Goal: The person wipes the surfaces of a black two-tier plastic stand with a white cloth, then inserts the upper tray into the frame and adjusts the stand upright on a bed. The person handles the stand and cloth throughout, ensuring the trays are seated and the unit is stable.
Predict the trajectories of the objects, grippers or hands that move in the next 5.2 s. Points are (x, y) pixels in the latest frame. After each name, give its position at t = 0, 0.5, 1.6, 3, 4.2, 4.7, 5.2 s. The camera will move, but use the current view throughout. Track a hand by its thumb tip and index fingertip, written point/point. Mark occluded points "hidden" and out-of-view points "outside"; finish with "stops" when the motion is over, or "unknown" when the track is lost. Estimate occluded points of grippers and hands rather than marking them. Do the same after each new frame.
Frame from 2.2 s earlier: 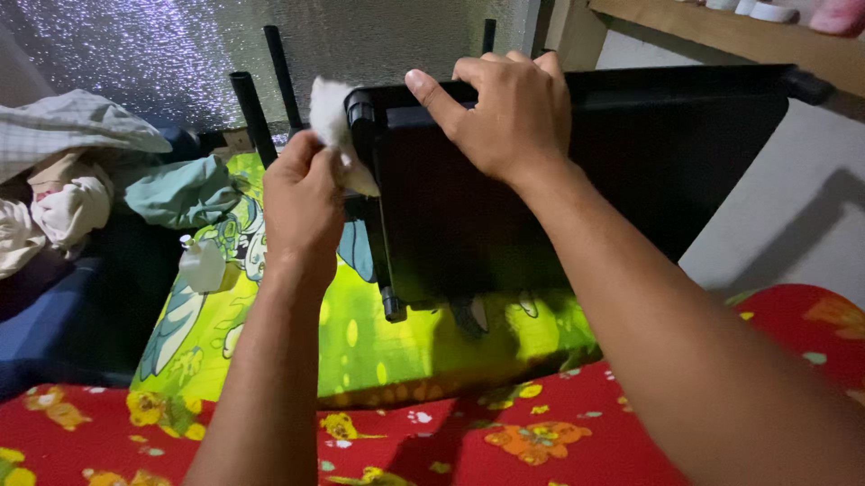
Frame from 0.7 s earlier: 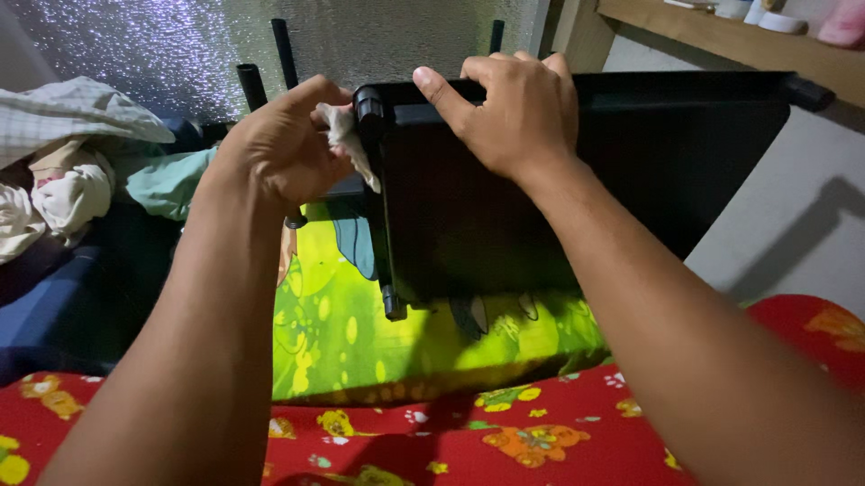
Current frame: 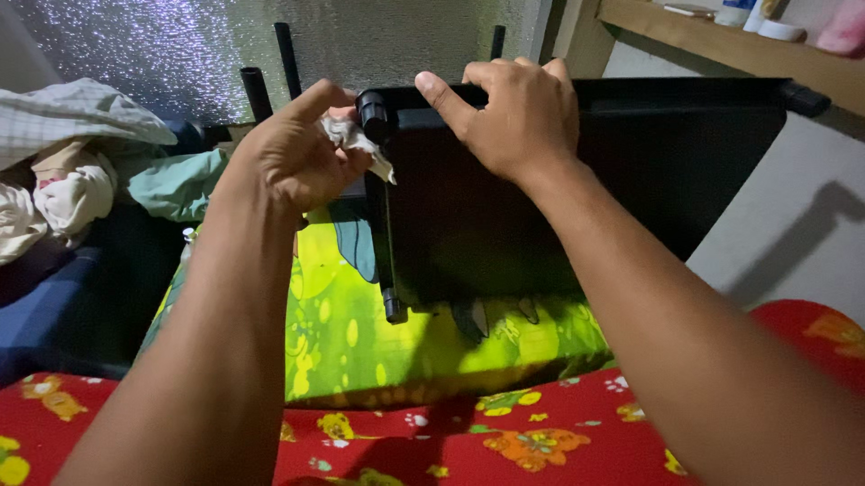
white wiping cloth: (357, 142) (352, 140) (355, 146) (358, 130) (348, 143) (339, 110) (373, 236)
left hand: (352, 97)/(365, 109) (357, 102)/(354, 112) (350, 111)/(356, 119) (348, 106)/(349, 108) (347, 104)/(340, 107) (333, 109)/(323, 75) (367, 224)/(371, 195)

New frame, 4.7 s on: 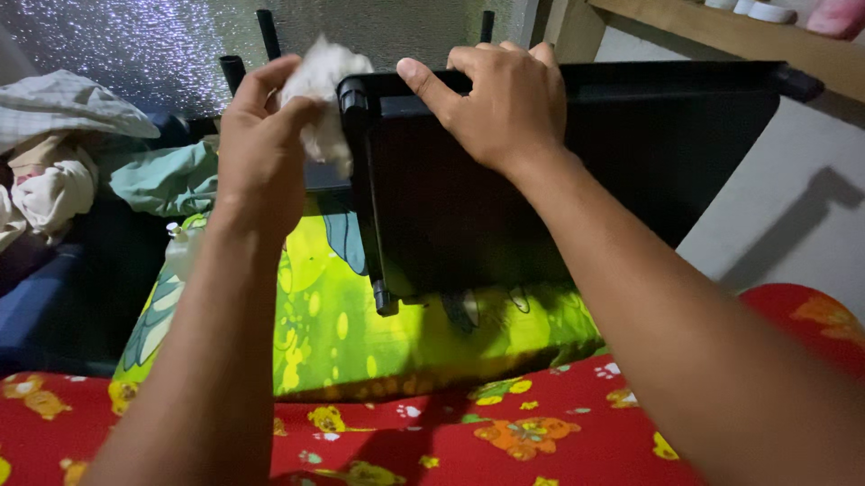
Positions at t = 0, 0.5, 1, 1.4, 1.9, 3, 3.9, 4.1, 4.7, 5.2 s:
white wiping cloth: (323, 97) (363, 227) (346, 159) (377, 284) (355, 192) (366, 230) (367, 240) (379, 294) (356, 203) (369, 261)
left hand: (317, 96)/(305, 60) (356, 215)/(359, 185) (357, 169)/(357, 131) (375, 271)/(387, 251) (351, 209)/(359, 152) (363, 239)/(365, 180) (337, 221)/(373, 210) (358, 252)/(383, 285) (318, 188)/(359, 161) (340, 227)/(387, 243)

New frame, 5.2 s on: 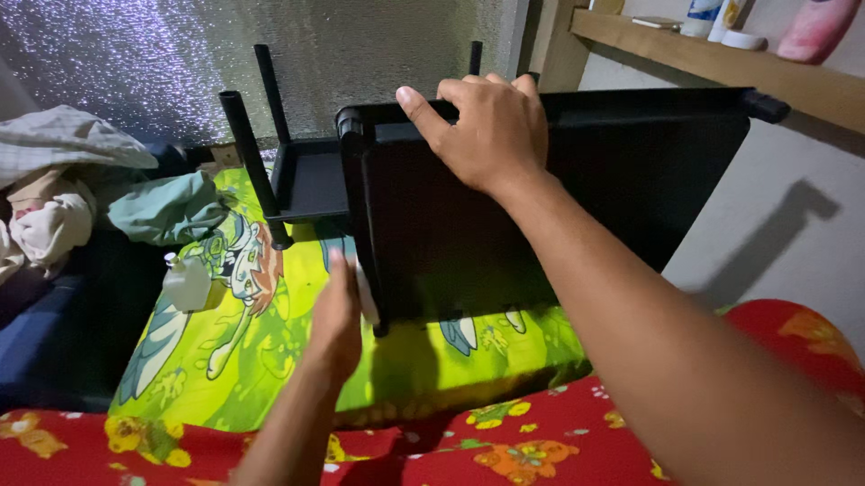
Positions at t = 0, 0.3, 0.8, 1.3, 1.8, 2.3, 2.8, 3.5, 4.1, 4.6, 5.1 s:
black plastic tray: (538, 212) (538, 211) (538, 211) (539, 209) (540, 210) (529, 212) (458, 216) (416, 217) stops
white wiping cloth: (364, 283) (351, 178) (356, 273) (323, 200) (351, 107) (334, 99) (264, 71) (200, 67) (111, 23) (468, 51) (486, 91)
left hand: (334, 250)/(381, 264) (282, 148)/(327, 126) (369, 271)/(371, 256) (303, 198)/(313, 195) (373, 105)/(369, 96) (352, 109)/(350, 96) (240, 80)/(254, 62) (174, 78)/(191, 58) (94, 46)/(97, 24) (444, 30)/(437, 37) (477, 52)/(466, 59)
right hand: (401, 102)/(445, 119) (399, 98)/(443, 112) (402, 101)/(450, 126) (400, 100)/(444, 118) (404, 104)/(444, 115) (501, 110)/(534, 96) (515, 97)/(551, 92) (449, 95)/(494, 109) (446, 96)/(490, 107) (479, 88)/(487, 59) (502, 50)/(493, 66)

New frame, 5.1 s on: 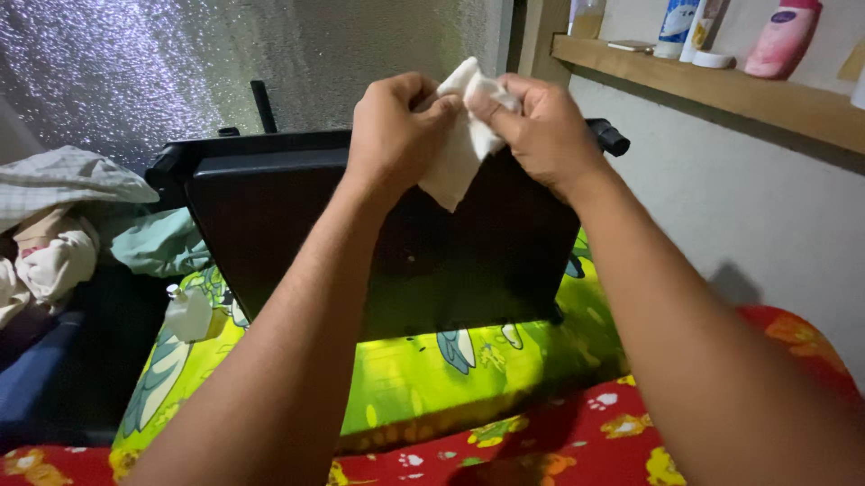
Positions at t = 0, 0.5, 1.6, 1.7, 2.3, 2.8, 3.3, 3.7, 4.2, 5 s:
black plastic tray: (407, 250) (408, 255) (342, 260) (341, 256) stops
white wiping cloth: (462, 132) (522, 104) (548, 159) (549, 154) (532, 217) (507, 294) (513, 253) (512, 250) (496, 268) (500, 266)
left hand: (452, 99)/(443, 104) (453, 135)/(416, 145) (374, 132)/(323, 154) (376, 120)/(324, 149) (359, 110)/(320, 151) (351, 112)/(319, 150) (351, 110)/(326, 139) (346, 111)/(319, 149) (348, 113)/(320, 144) (353, 109)/(324, 148)
right hand: (473, 98)/(468, 110) (551, 69)/(553, 79) (581, 128)/(547, 129) (600, 121)/(543, 116) (585, 180)/(523, 174) (517, 272)/(507, 285) (541, 221)/(509, 236) (548, 216)/(509, 218) (517, 233)/(498, 250) (525, 222)/(501, 262)

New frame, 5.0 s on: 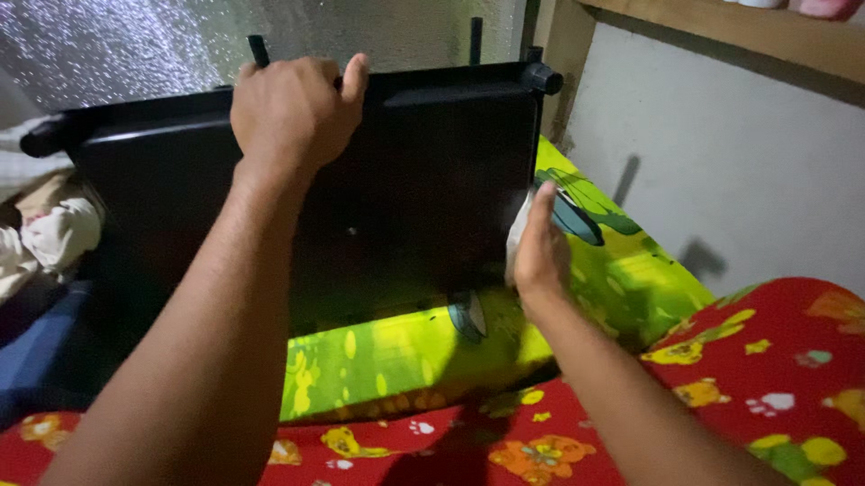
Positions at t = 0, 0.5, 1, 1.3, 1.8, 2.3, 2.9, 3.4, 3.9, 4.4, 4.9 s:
black plastic tray: (349, 223) (349, 223) (344, 210) (366, 216) (383, 278) (410, 296) (409, 314) (409, 320) (420, 308) (432, 296) (394, 316)
white wiping cloth: (519, 235) (520, 199) (520, 218) (549, 179) (531, 207) (523, 206) (517, 232) (527, 244) (547, 233) (536, 237) (540, 277)
left hand: (358, 64)/(330, 110) (355, 60)/(329, 107) (366, 34)/(315, 78) (325, 39)/(295, 83) (339, 161)/(311, 190) (382, 194)/(363, 219) (392, 245)/(382, 243) (291, 298)/(253, 295) (304, 279)/(277, 287) (364, 259)/(332, 242) (496, 292)/(475, 253)
right hand: (547, 187)/(521, 231) (530, 165)/(523, 183) (539, 182)/(523, 209) (539, 187)/(542, 198) (534, 218)/(539, 229) (520, 220)/(522, 219) (516, 243)/(521, 236) (525, 242)/(539, 259) (547, 230)/(572, 250) (530, 241)/(542, 243) (540, 265)/(543, 281)

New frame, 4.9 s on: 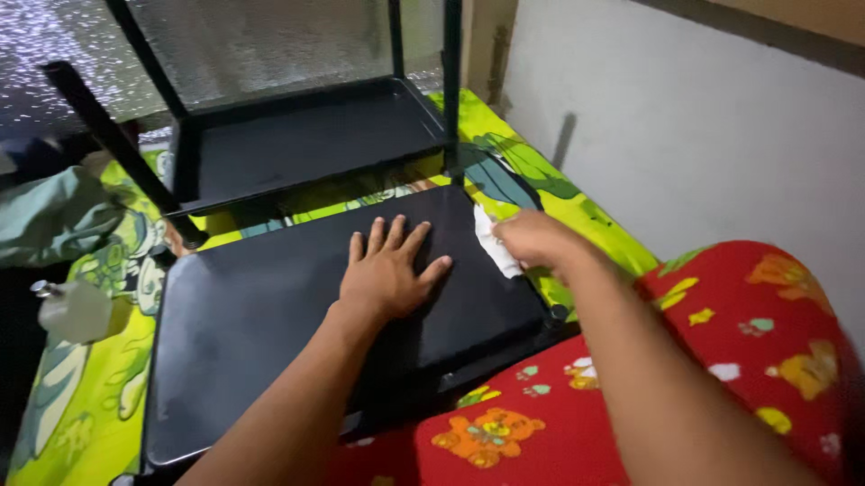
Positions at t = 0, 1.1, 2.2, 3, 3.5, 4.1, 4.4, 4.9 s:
white wiping cloth: (495, 242) (476, 241) (478, 245) (487, 249) (482, 245) (491, 266) (491, 269) (469, 234)
left hand: (449, 262)/(424, 222) (432, 258)/(411, 219) stops
right hand: (494, 230)/(498, 246) (478, 232)/(484, 244) (483, 231)/(478, 248) (475, 254)/(498, 247) (472, 252)/(489, 242) (488, 266)/(496, 260) (490, 273)/(500, 272) (468, 247)/(480, 234)

